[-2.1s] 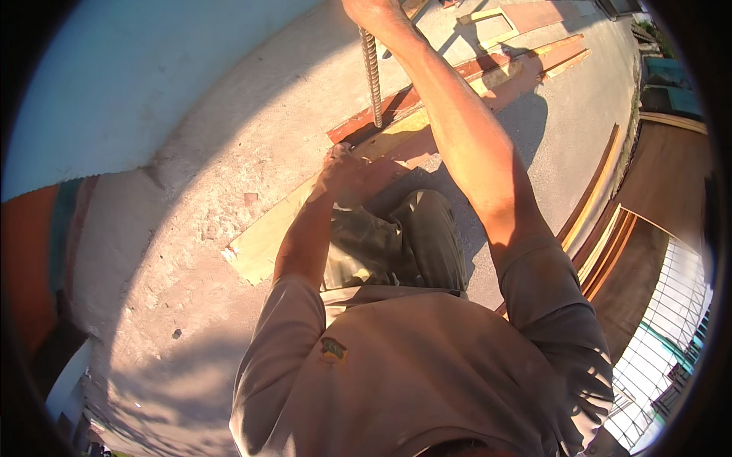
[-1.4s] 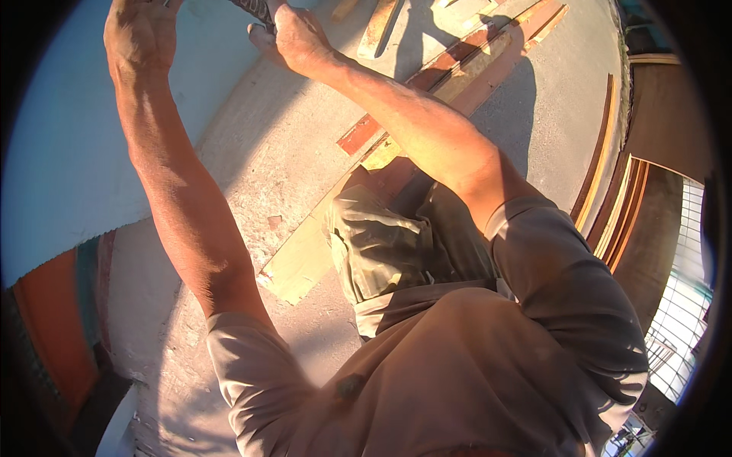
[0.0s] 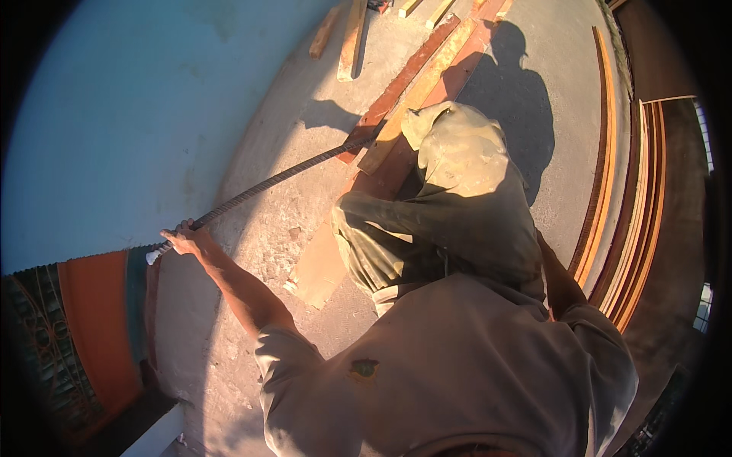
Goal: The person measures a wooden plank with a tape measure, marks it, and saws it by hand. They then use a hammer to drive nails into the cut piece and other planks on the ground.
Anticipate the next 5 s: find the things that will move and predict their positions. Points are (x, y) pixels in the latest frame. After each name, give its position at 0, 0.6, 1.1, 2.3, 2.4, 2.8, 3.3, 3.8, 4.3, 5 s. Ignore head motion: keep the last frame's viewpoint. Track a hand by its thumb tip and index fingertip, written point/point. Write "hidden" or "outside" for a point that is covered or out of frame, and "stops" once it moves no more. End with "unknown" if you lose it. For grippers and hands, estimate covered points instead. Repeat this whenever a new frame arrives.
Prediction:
ribbed steel crowbar: (265, 184) (313, 214) (240, 188) (290, 172) (298, 188) (323, 205) (259, 41) outside (478, 2) outside
left hand: (161, 230)/(172, 227) (237, 292)/(237, 290) (136, 256)/(163, 225) (166, 237)/(190, 244) (185, 261)/(207, 266) (235, 280)/(253, 283) unknown
right hand: (513, 236)/(520, 235) (501, 198)/(508, 196) (474, 125)/(482, 122) (310, 177)/(307, 164) (320, 189)/(313, 179) (350, 166)/(337, 149) (306, 100)/(311, 98) (431, 55)/(438, 56) (440, 61)/(444, 59) (420, 75)/(430, 75)

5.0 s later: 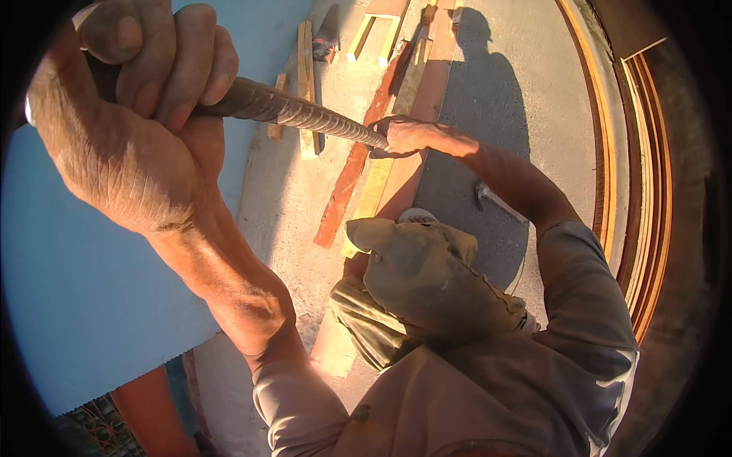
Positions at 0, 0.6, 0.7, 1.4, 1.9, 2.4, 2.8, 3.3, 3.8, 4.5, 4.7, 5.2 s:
ribbed steel crowbar: (292, 112) (229, 91) (362, 125) (415, 193) (432, 229) (431, 199) (423, 257) (410, 264) (417, 236) (416, 265) (410, 267) (443, 222)
yellow wooden batten: (383, 166) (383, 166) (383, 166) (383, 166) (383, 166) (383, 166) (383, 166) (385, 146) (392, 123) (383, 134) (388, 127) (390, 128)
right hand: (374, 155)/(386, 146) (388, 127)/(402, 166) (394, 135)/(395, 182) (426, 240)/(433, 257) (433, 313)/(446, 287) (423, 265)/(433, 258) (436, 354)/(448, 346) (400, 360)/(414, 355) (418, 331)/(425, 342) (401, 353)/(412, 359) (392, 349)/(403, 357) (462, 325)/(482, 290)

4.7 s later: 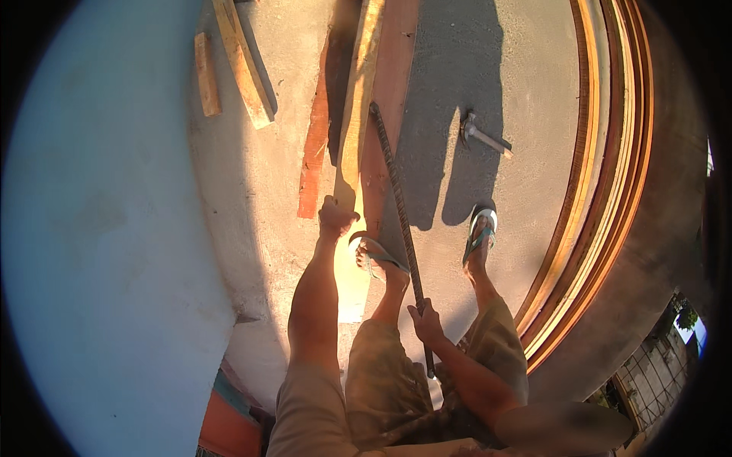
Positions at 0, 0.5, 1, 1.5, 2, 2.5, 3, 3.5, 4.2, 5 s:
ribbed steel crowbar: (405, 223) (458, 218) (471, 193) (493, 132) (460, 202) (515, 180) (472, 213) (416, 213) (455, 225) (487, 220)
yellow wooden batten: (360, 80) (363, 78) (360, 85) (355, 94) (356, 88) (351, 101) (349, 91) (373, 104) (368, 84) (373, 78)
right hand: (409, 310)/(420, 312) (490, 331)/(501, 290) (526, 305)/(517, 247) (590, 207)/(573, 174) (505, 299)/(509, 251) (616, 288)/(599, 236) (526, 303)/(523, 248) (445, 304)/(449, 280) (494, 293)/(495, 267) (533, 294)/(532, 288)

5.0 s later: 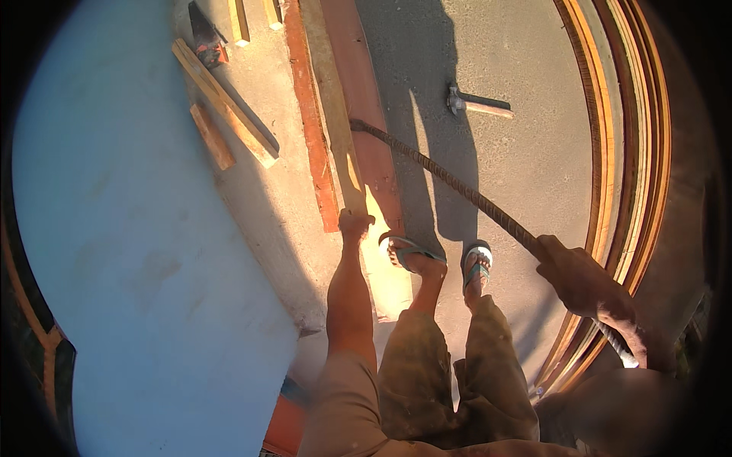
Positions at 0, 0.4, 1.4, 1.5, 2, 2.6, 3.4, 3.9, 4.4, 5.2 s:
ribbed steel crowbar: (475, 198) (472, 128) (465, 98) (466, 113) (481, 158) (467, 176) (453, 186) (448, 173) (428, 169) (548, 252)
yellow wooden batten: (332, 97) (354, 88) (362, 93) (362, 87) (364, 86) (362, 93) (316, 111) (334, 112) (267, 122) (252, 170)
left hand: (370, 218)/(354, 211) (378, 219)/(359, 212) (379, 217)/(361, 209) (381, 217)/(361, 208) (381, 217)/(361, 207) (379, 220)/(360, 212) (372, 227)/(359, 220) (375, 230)/(360, 222) (249, 269)/(240, 245) (286, 315)/(264, 305)
right hand: (543, 268)/(544, 260) (550, 186)/(558, 182) (544, 140)/(542, 127) (532, 155)/(526, 139) (525, 204)/(521, 178) (518, 224)/(514, 205) (506, 233)/(511, 236) (497, 225)/(507, 225) (485, 225)/(493, 225) (565, 302)/(568, 317)

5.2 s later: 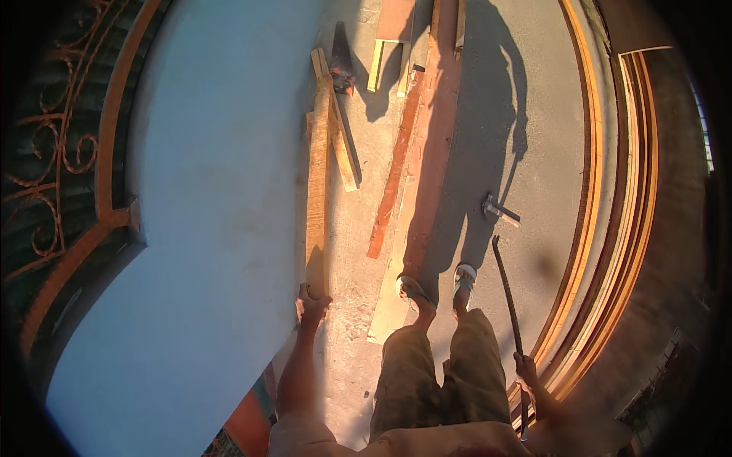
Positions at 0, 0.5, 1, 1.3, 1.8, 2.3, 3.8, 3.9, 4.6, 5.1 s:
ribbed steel crowbar: (512, 318) (506, 317) (391, 218) (344, 234) (334, 218) stops
yellow wooden batten: (318, 183) (304, 144) stops
long reddish plywood board: (435, 131) (435, 131) (435, 131) (435, 131) (435, 131) (435, 131) (435, 131) (435, 131) (439, 56) (432, 47)
claw hammer: (499, 211) (499, 211) (499, 211) (499, 211) (499, 211) (499, 211) (499, 211) (499, 211) (535, 146) (553, 125)
left hand: (328, 298)/(311, 286) (358, 307)/(340, 298) (427, 361)/(412, 353) (427, 362)/(413, 355) (429, 352)/(418, 348) (463, 296)/(453, 293) (464, 95)/(444, 93) (464, 68)/(439, 62) (445, 43)/(439, 40) (429, 52)/(425, 50)
right hand: (516, 354)/(515, 366) (511, 355)/(520, 361) (386, 250)/(394, 255) (336, 253)/(342, 240) (478, 251)/(482, 247) (551, 213)/(553, 212) (545, 125)/(548, 130) (532, 123)/(537, 129) (537, 115)/(541, 120) (552, 99)/(558, 102)

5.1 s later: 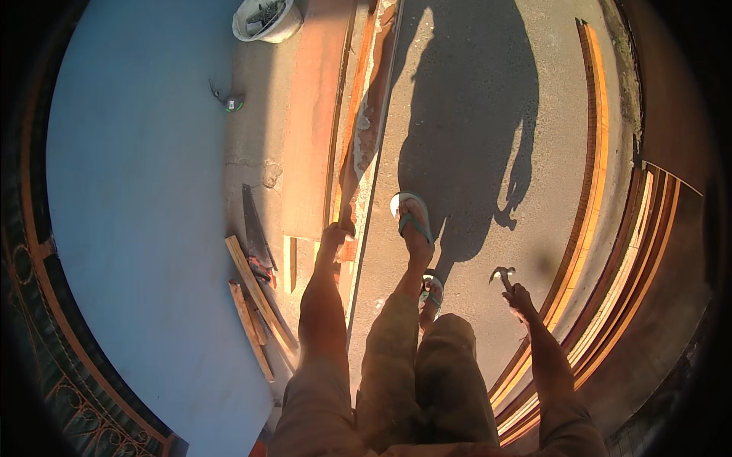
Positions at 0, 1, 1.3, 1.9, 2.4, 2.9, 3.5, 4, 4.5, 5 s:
long reddish plywood board: (357, 223) (412, 238) (409, 236) (380, 140) (425, 176) (425, 176) (343, 206) (330, 214) (332, 229) (334, 236)
claw hammer: (509, 288) hidden hidden (595, 76) (538, 58) (400, 96) (318, 161) (301, 163) (300, 136) (298, 153)
left hand: (349, 239)/(347, 231) (377, 247)/(373, 248) (385, 119)/(380, 120) (350, 5)/(331, 10) (401, 205)/(407, 206) (363, 250)/(375, 253) (341, 251)/(347, 246) (328, 267)/(333, 261) (332, 280)/(338, 271) (337, 287)/(344, 276)
right hand: (503, 295)/(511, 295) (583, 238)/(588, 242) (582, 129)/(590, 135) (597, 83)/(607, 86) (552, 69)/(562, 75) (458, 92)/(474, 92) (326, 172)/(345, 163) (314, 166)/(328, 159) (316, 156)/(334, 148) (311, 158)/(339, 144)

